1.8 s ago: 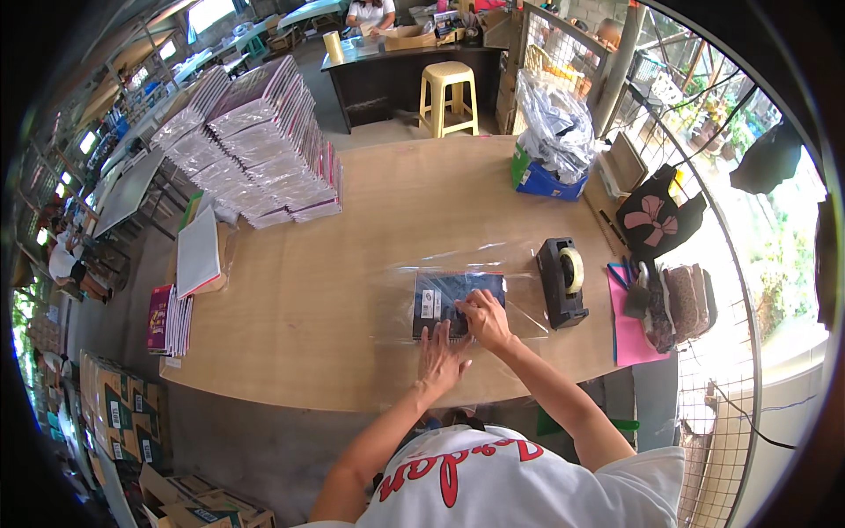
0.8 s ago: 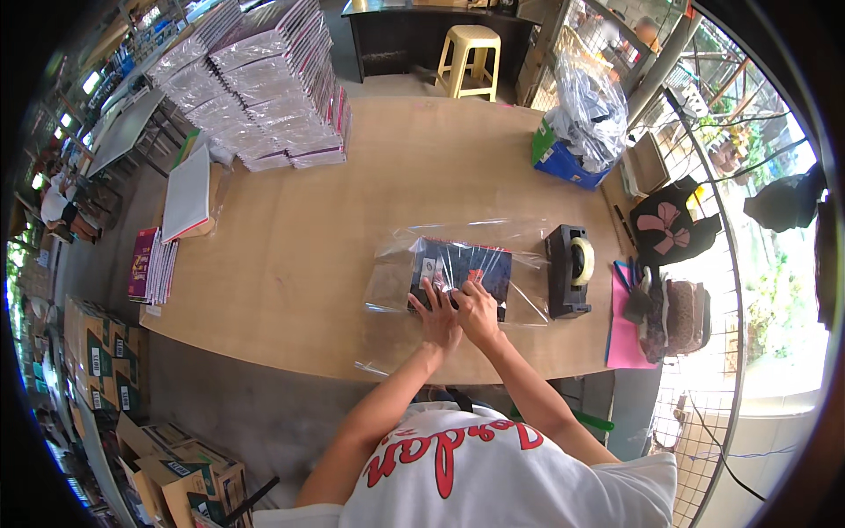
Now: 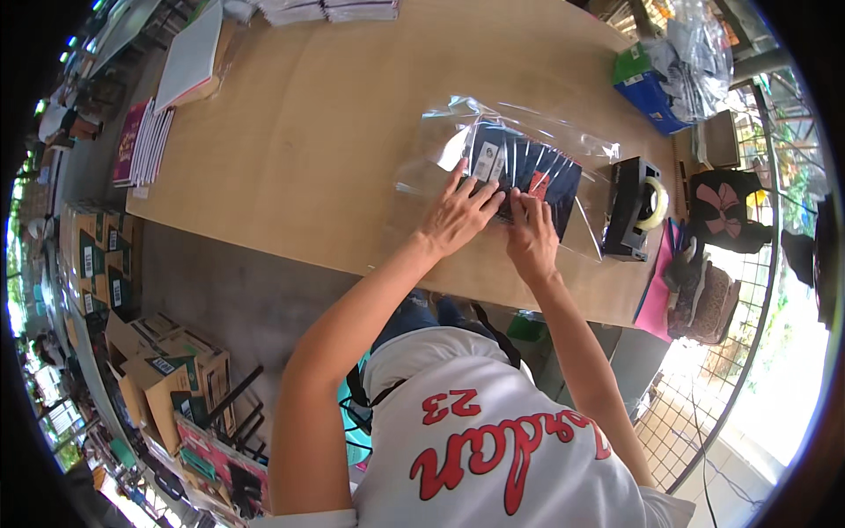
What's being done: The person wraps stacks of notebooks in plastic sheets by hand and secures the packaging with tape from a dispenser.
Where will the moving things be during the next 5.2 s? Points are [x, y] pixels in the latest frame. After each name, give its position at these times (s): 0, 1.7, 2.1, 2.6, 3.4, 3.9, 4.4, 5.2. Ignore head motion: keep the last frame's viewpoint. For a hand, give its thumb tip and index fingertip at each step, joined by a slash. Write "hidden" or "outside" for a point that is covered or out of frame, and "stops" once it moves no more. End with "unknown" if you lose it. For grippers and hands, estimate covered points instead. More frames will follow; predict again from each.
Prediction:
stack of dark-covered spiral notebooks: [523, 178] [523, 178] [523, 178] [523, 178] [523, 178] [518, 183] [540, 175] [547, 176]
clear plastic wrapping sheet: [518, 172] [520, 175] [516, 171] [518, 169] [510, 176] [511, 178] [536, 163] [537, 170]
left hand: [482, 210]/[502, 192] [466, 212]/[489, 195] [472, 212]/[492, 195] [487, 222]/[498, 187] [475, 237]/[473, 233] [488, 219]/[488, 215] [517, 217]/[465, 154] [491, 175]/[474, 158]
right hand: [511, 224]/[518, 191] [625, 272]/[617, 273] [572, 211]/[564, 217] [510, 219]/[530, 222] [513, 146]/[515, 133] [492, 141]/[518, 133] [552, 213]/[568, 163] [541, 178]/[556, 159]

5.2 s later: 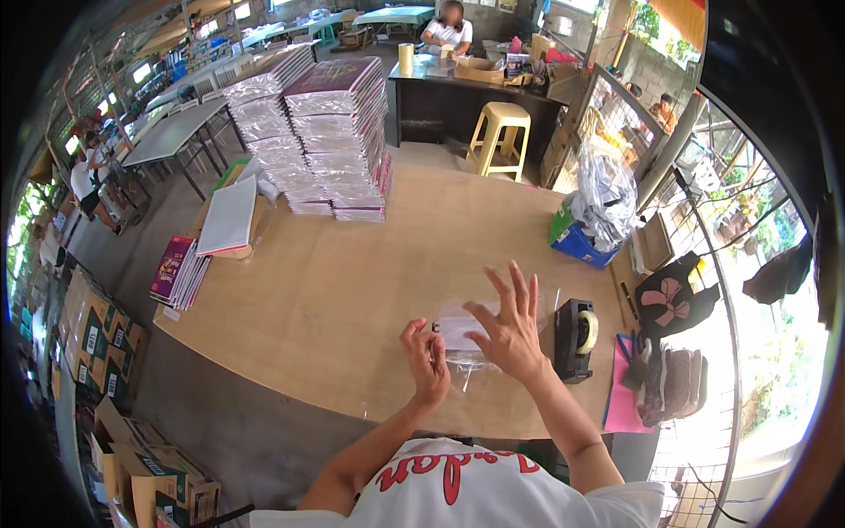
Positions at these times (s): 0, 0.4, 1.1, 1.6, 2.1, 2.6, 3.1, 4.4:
clear plastic wrapping sheet: [467, 333] [476, 336] [475, 340] [480, 344] [475, 343] [469, 341] [479, 336] [474, 353]
left hand: [441, 341]/[430, 331] [464, 366]/[456, 335] [433, 392]/[468, 344] [431, 389]/[476, 350] [428, 389]/[476, 354] [452, 376]/[472, 327] [445, 378]/[469, 341] [435, 384]/[470, 343]
right hand: [466, 337]/[473, 324] [504, 339]/[517, 322] [526, 330]/[525, 329] [480, 341]/[484, 333] [477, 341]/[473, 319] [467, 331]/[500, 262] [473, 411]/[475, 389] [468, 322]/[486, 258]

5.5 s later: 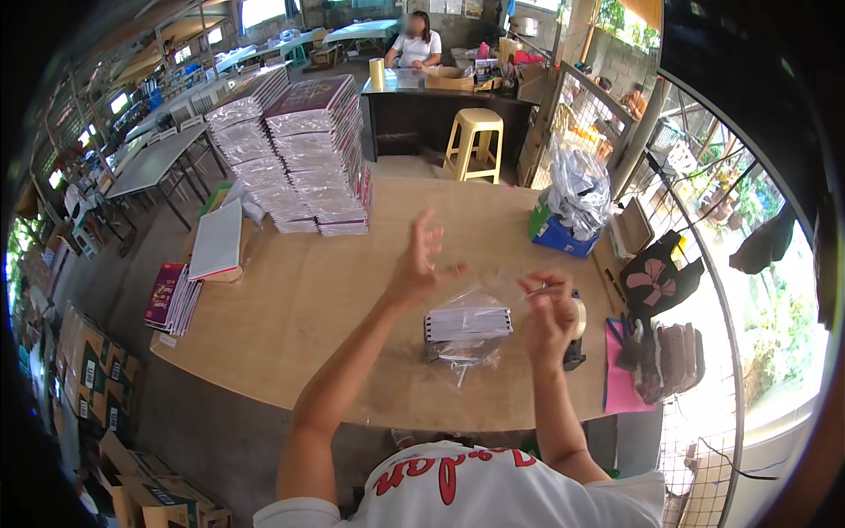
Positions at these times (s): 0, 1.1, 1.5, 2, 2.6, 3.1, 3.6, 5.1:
stack of dark-covered spiral notebooks: [467, 330] [472, 331] [473, 331] [473, 326] [475, 330] [482, 328] [481, 329] [471, 347]
clear plastic wrapping sheet: [467, 330] [472, 331] [473, 331] [473, 326] [472, 335] [480, 332] [478, 334] [467, 347]
left hand: [456, 258]/[441, 223] [458, 341]/[447, 319] [452, 327]/[443, 324] [456, 324]/[454, 316] [452, 332]/[458, 316] [464, 344]/[474, 310] [461, 342]/[470, 307] [456, 354]/[425, 300]
right hand: [522, 308]/[523, 299] [497, 331]/[504, 321] [497, 324]/[503, 318] [496, 321]/[491, 303] [477, 362]/[473, 354] [537, 351]/[550, 330] [577, 363]/[575, 369] [483, 380]/[503, 334]

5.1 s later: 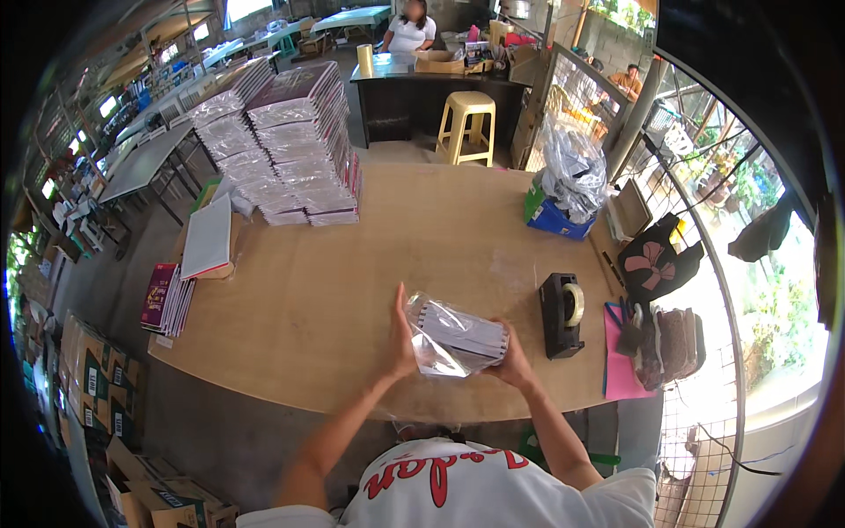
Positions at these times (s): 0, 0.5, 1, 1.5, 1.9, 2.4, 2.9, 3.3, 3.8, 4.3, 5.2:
left hand: [444, 346]/[409, 291] [431, 352]/[407, 286] [428, 316]/[410, 266] [414, 357]/[394, 325] [426, 373]/[446, 343] [411, 387]/[455, 352] [415, 392]/[457, 355] [433, 409]/[449, 376] [429, 375]/[451, 337] [431, 370]/[451, 335] [425, 369]/[447, 334]
right hand: [474, 370]/[493, 322] [484, 373]/[508, 315] [476, 370]/[501, 303] [473, 364]/[479, 362] [515, 364]/[504, 333] [490, 332]/[489, 325] [461, 329]/[457, 320] [454, 329]/[488, 255] [455, 321]/[472, 267] [568, 315]/[575, 311] [506, 335]/[525, 297]

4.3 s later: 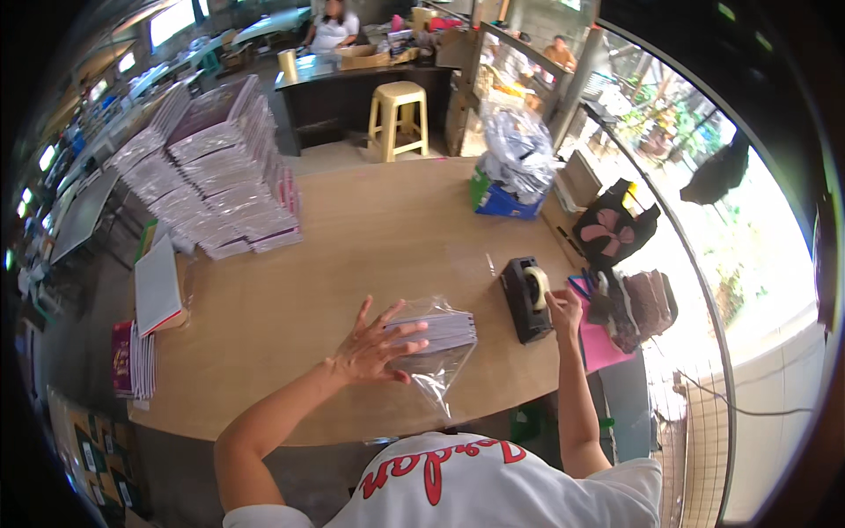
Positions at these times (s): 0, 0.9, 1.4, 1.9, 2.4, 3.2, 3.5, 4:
stack of dark-covered spiral notebooks: [436, 338] [424, 338] [430, 341] [425, 352] [425, 352] [425, 339] stops
clear plastic wrapping sheet: [437, 345] [425, 345] [431, 339] [426, 349] [426, 349] [425, 330] stops
left hand: [408, 385]/[420, 346] [402, 385]/[416, 346] [435, 371]/[438, 347] [388, 275]/[371, 234] [405, 344]/[374, 273] [412, 348]/[396, 334] [406, 341]/[395, 328] [399, 328]/[389, 316]
right hand: [532, 298]/[539, 292] [476, 335]/[487, 292] [454, 347]/[467, 277] [495, 363]/[491, 324] [463, 345]/[471, 332] [447, 338]/[456, 330] [444, 331]/[454, 324] [438, 320]/[435, 299]

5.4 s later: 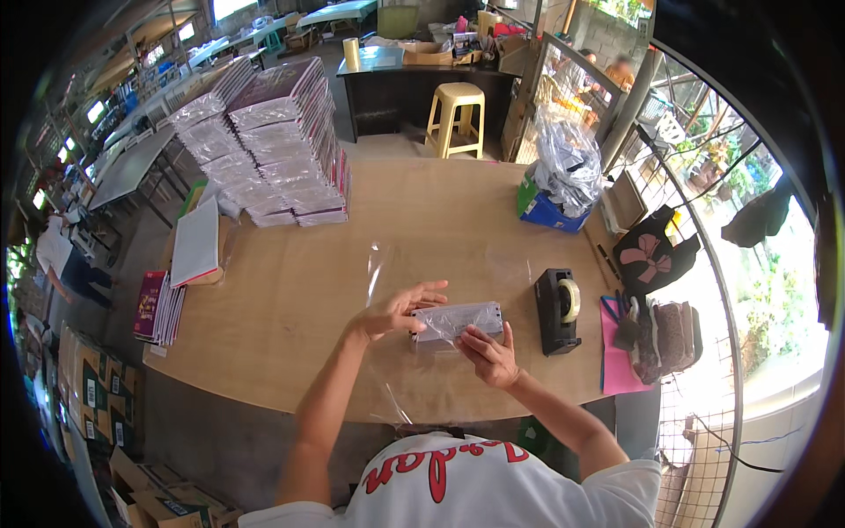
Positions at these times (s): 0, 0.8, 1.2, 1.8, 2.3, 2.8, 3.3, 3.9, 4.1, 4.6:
stack of dark-covered spiral notebooks: [456, 326] [469, 321] [466, 321] [458, 346] [278, 123] [240, 86] [263, 86] stops
clear plastic wrapping sheet: [456, 326] [469, 321] [466, 321] [458, 346] [278, 123] [240, 85] [263, 86] stops
stack of purple-covered spiral notebooks: [157, 306] [157, 306] [157, 306] [157, 306] [157, 306] [157, 306] [161, 299] [166, 323] [214, 339] [420, 329]
left hand: [429, 329]/[444, 290] [453, 337]/[456, 302] [451, 337]/[452, 301] [457, 356]/[469, 323] [240, 306]/[198, 268] [153, 347]/[141, 353] [146, 299]/[147, 310] [152, 341]/[161, 341] [176, 364]/[145, 329] [404, 357]/[378, 313]
right hand: [471, 355]/[460, 343] [574, 332]/[574, 337] [518, 355]/[511, 360] [476, 360]/[502, 293] [313, 155]/[270, 80] [254, 103]/[262, 81] [162, 301]/[181, 317] [182, 323]/[188, 325] [224, 337]/[230, 342] [426, 360]/[456, 312]

